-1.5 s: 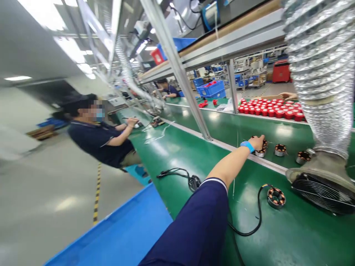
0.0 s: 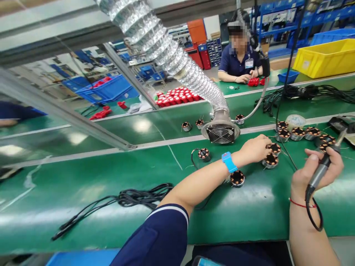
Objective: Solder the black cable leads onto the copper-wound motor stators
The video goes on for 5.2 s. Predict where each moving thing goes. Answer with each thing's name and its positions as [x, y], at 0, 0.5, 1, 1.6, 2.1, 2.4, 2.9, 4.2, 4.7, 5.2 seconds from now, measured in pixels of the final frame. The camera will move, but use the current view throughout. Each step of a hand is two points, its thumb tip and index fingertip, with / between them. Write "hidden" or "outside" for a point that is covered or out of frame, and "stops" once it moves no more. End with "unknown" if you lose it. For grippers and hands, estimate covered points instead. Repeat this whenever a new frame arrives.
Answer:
soldering iron: [322, 167] [281, 175] [248, 182] [242, 182] [243, 183] [243, 182] [245, 182] hidden [256, 207] [254, 209]
copper-wound motor stator: [227, 142] [259, 149] stops
black power cable: [145, 197] [145, 197] [147, 195] [149, 193] [152, 191] [151, 191] [151, 193] [165, 192] stops
left hand: [266, 150]/[270, 147] [189, 171]/[190, 168] [227, 183]/[226, 177] [227, 190]/[226, 191] [227, 186]/[228, 189] [229, 190]/[229, 184] [226, 184]/[228, 186] stops
right hand: [316, 157]/[328, 149] [277, 163]/[279, 147] [239, 183]/[236, 170] [233, 186]/[230, 172] [233, 187]/[232, 171] stops

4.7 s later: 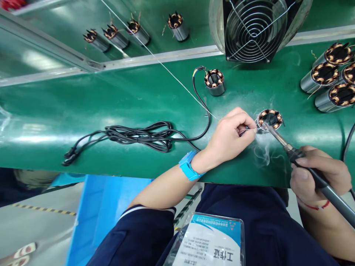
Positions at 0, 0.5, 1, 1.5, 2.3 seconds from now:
soldering iron: [308, 167] [304, 169] [310, 143] [296, 134] [279, 123]
copper-wound motor stator: [270, 120] [270, 120] [270, 122] [268, 120] [268, 134]
black power cable: [145, 137] [147, 136] [147, 137] [138, 137] [137, 135]
left hand: [250, 131]/[253, 134] [250, 130]/[253, 133] [251, 129]/[253, 132] [249, 128]/[253, 131] [262, 129]/[255, 132]
right hand: [288, 167]/[292, 163] [286, 168]/[289, 165] [286, 143]/[305, 114] [273, 131]/[271, 109] [261, 138]/[260, 111]

